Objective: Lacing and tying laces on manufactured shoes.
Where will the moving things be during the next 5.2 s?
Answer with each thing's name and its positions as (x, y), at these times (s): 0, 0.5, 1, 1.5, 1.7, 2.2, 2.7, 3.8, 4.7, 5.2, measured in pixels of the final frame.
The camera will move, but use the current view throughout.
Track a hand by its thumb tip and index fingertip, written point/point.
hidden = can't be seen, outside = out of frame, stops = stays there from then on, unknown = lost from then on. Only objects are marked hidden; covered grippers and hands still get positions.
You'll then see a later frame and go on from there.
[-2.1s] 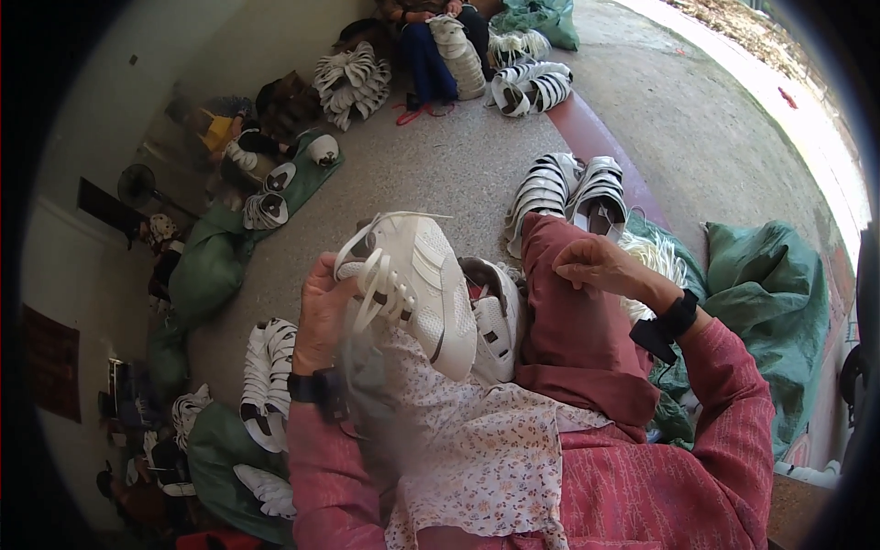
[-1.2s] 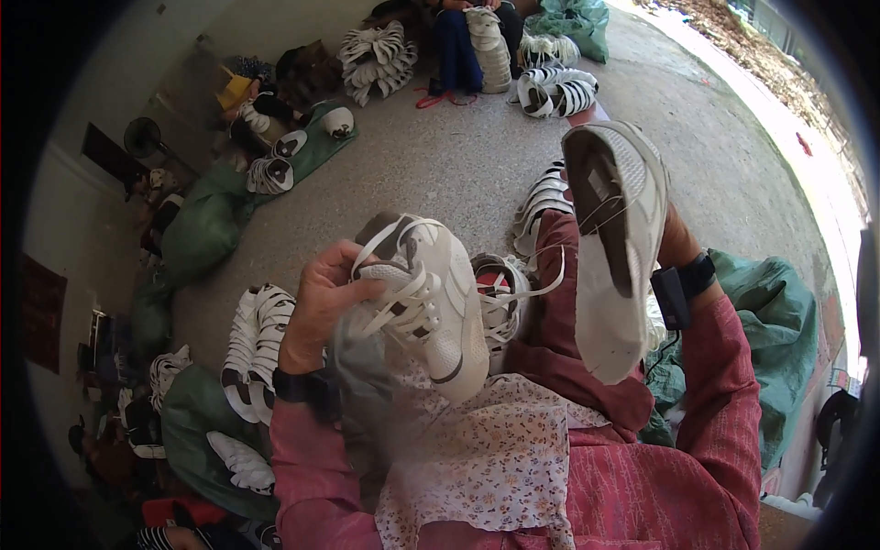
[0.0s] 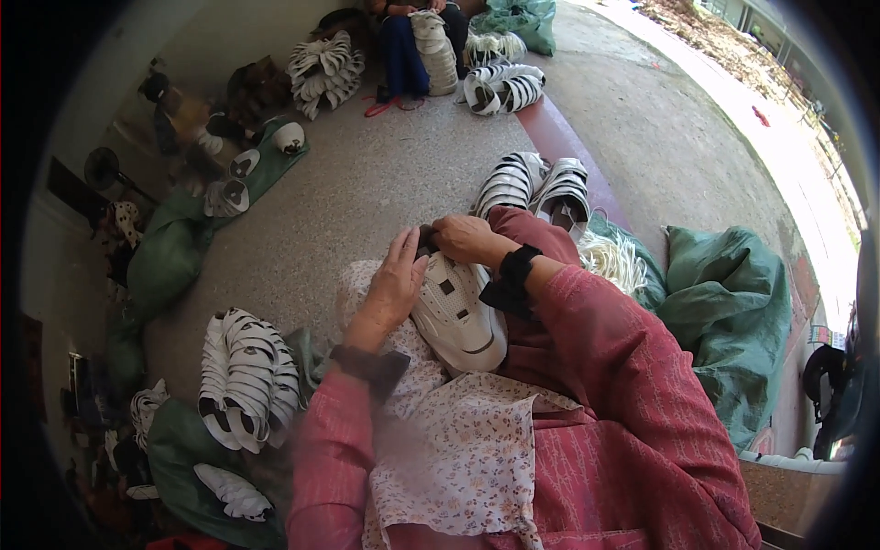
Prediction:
white sneaker upper with dark tongue loops: (457, 302) (470, 304) (471, 311) (464, 307) (457, 301) (433, 314) (433, 314) (433, 314) (433, 314) (447, 303)
white shoelace: hidden hidden hidden hidden hidden hidden (606, 280) (442, 294) (461, 372) (500, 354)
left hand: (427, 263)/(416, 229) (461, 292)/(457, 249) (476, 319)/(480, 294) (485, 323)/(487, 295) (468, 342)/(468, 313) (379, 358)/(395, 343) (412, 342)/(421, 329) (241, 364)/(252, 370) (380, 271)/(371, 254) (441, 251)/(422, 226)
right hand: (438, 241)/(444, 242) (582, 227)/(575, 231) (606, 321)/(605, 324) (609, 316)/(607, 321) (610, 317)/(607, 320) (618, 316)/(617, 316) (620, 264)/(610, 262) (675, 219)/(669, 211) (596, 194)/(589, 199) (439, 227)/(445, 227)

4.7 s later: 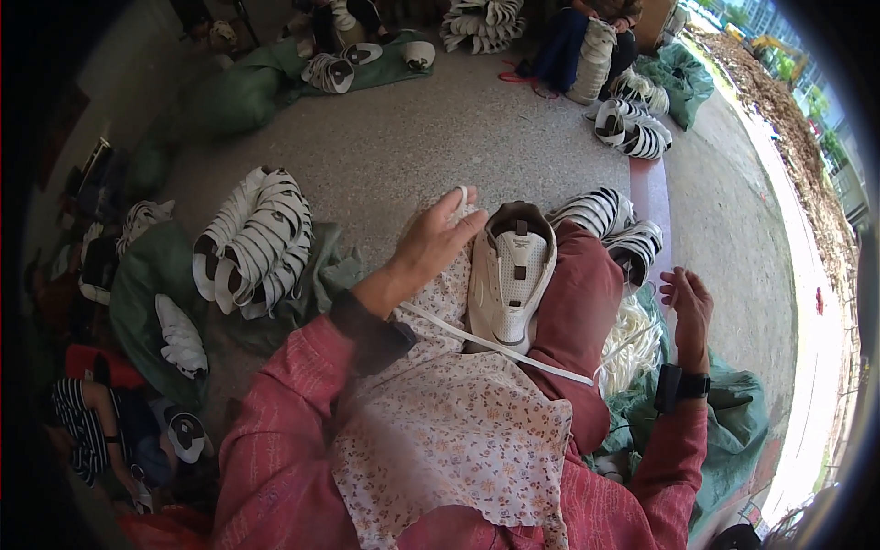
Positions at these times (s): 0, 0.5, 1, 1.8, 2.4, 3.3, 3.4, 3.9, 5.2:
white shoelace: (492, 346) (527, 352) (505, 349) (519, 353) (520, 353) (521, 353) (521, 353) (522, 353) (500, 340)
left hand: (483, 211)/(477, 191) (535, 230)/(530, 198) (495, 237)/(501, 244) (510, 307)/(514, 295) (510, 309)/(518, 294) (511, 313)/(523, 293) (511, 313)/(524, 293) (512, 314)/(522, 291) (379, 247)/(361, 246)
right hand: (681, 272)/(673, 272) (542, 209)/(545, 213) (578, 266)/(572, 256) (545, 309)/(545, 304) (546, 315)/(542, 300) (545, 321)/(540, 304) (545, 321)/(540, 304) (544, 311)/(540, 297) (603, 325)/(597, 334)

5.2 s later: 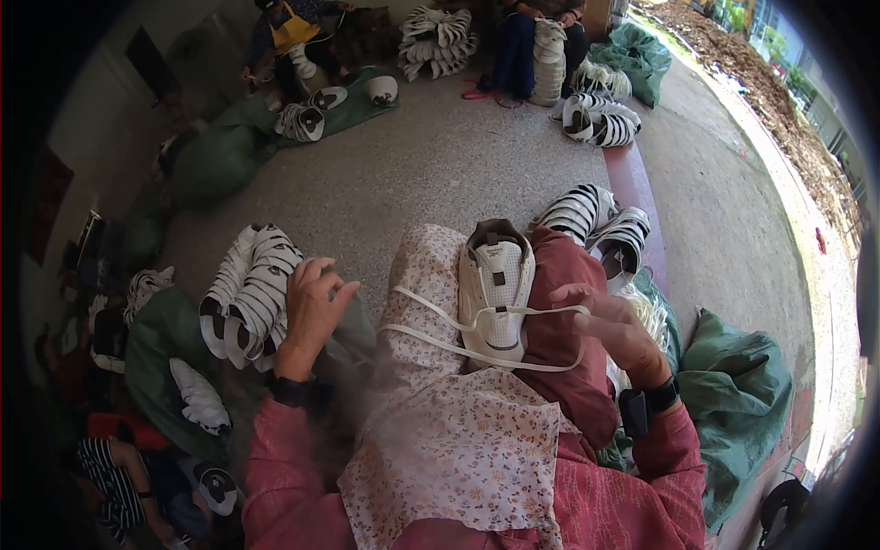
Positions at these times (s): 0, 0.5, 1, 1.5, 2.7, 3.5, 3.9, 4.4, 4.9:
white shoelace: (484, 357) (579, 321) (464, 311) (469, 317) (513, 313) (518, 314) (530, 323) (490, 314) (486, 317)
left hand: (360, 292)/(344, 294) (479, 316)/(468, 327) (194, 313)/(198, 302) (139, 375)/(146, 361) (506, 326)/(516, 304) (506, 307)/(510, 302) (517, 302)/(520, 291) (439, 261)/(444, 256) (470, 315)/(471, 312)
right hand: (580, 322)/(577, 332) (785, 336)/(783, 334) (713, 349)/(712, 340) (712, 330)/(709, 325) (530, 310)/(536, 315) (523, 311)/(519, 297) (526, 311)/(530, 301) (521, 315)/(524, 301) (517, 299)/(518, 303)

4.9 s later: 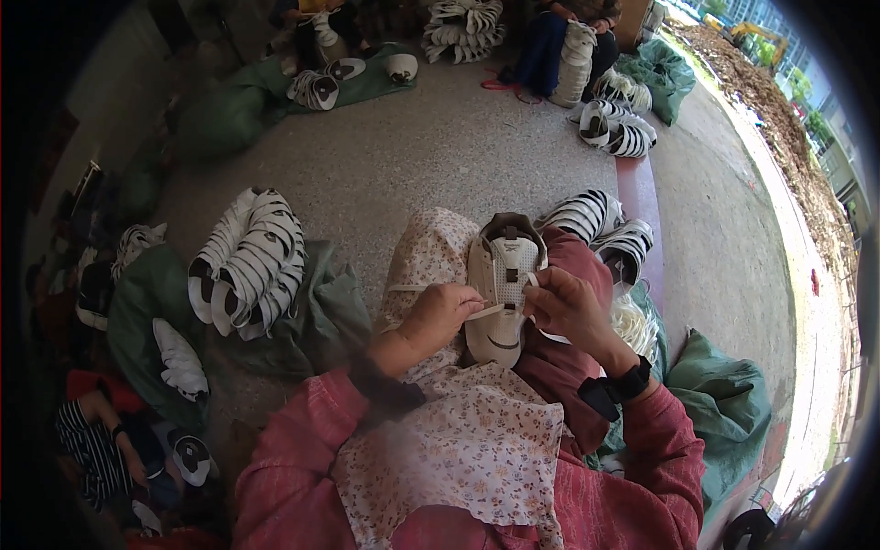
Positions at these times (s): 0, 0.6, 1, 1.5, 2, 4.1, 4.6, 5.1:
white shoelace: (495, 309) (505, 308) (520, 309) (510, 308) (506, 307) (634, 236) (614, 230) (565, 299)
left hand: (478, 305)/(479, 302) (487, 308)/(474, 308) (496, 308)/(482, 307) (478, 307)/(492, 287) (486, 305)/(484, 292) (525, 389)/(506, 376) (521, 320)/(519, 314) (461, 221)/(468, 249)
right hand: (529, 295)/(529, 299) (567, 283)/(558, 295) (563, 279)/(555, 293) (517, 280)/(512, 272) (516, 277)/(513, 278) unknown

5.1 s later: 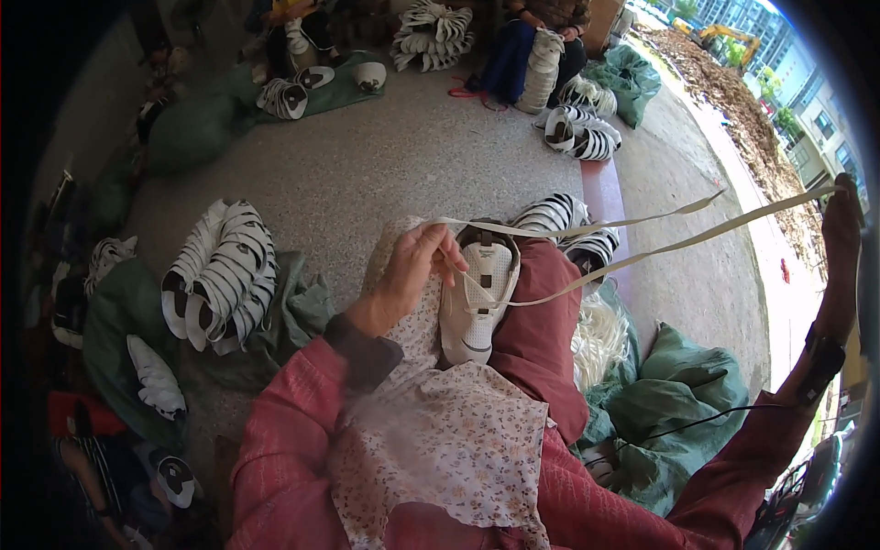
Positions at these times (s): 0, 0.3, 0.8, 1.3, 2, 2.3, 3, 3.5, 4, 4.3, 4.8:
white shoelace: (539, 300) (489, 303) (493, 306) (497, 316) (501, 316) (502, 319) (498, 321) (497, 321) (496, 322) (497, 319) (500, 316)
left hand: (436, 229)/(442, 256) (269, 255)/(285, 265) (473, 296)/(475, 287) (495, 303)/(495, 295) (494, 303)/(496, 299) (496, 303)/(496, 297) (494, 304)/(495, 297) (494, 303)/(496, 296) (494, 303)/(497, 295) (494, 303)/(496, 296) (487, 282)/(486, 281)

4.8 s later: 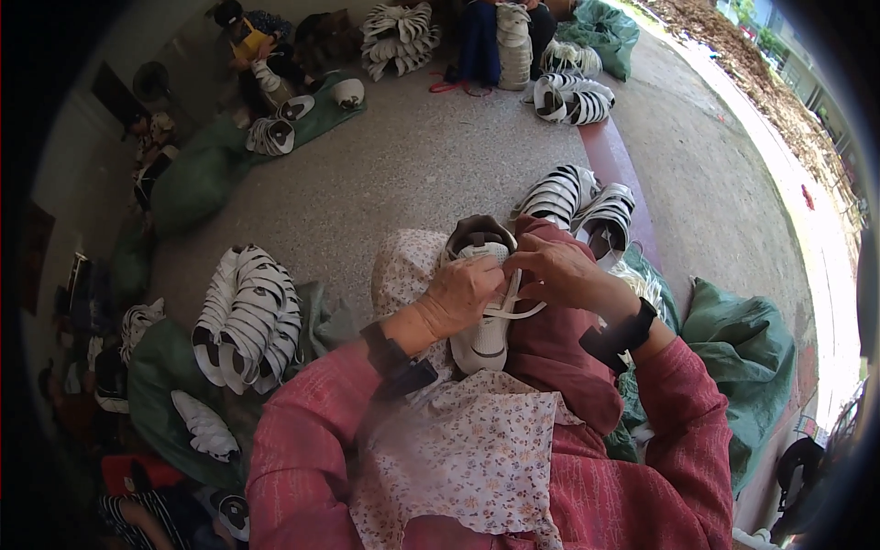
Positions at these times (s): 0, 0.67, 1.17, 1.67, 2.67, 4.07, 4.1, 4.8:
white shoelace: (509, 313) (470, 306) (469, 307) (475, 304) stops
left hand: (489, 282)/(487, 281) (358, 272)/(352, 256) (444, 257)/(426, 255) (463, 317)/(453, 318) (433, 303)/(426, 277) (275, 276)/(289, 279) (296, 276)/(308, 280) (452, 312)/(446, 310)
right hand: (526, 292)/(512, 274) (538, 284)/(528, 272) (527, 264)/(513, 253) (511, 283)/(507, 271) (555, 241)/(545, 240) (668, 301)/(661, 296) (654, 299)/(646, 294) (486, 306)/(489, 298)

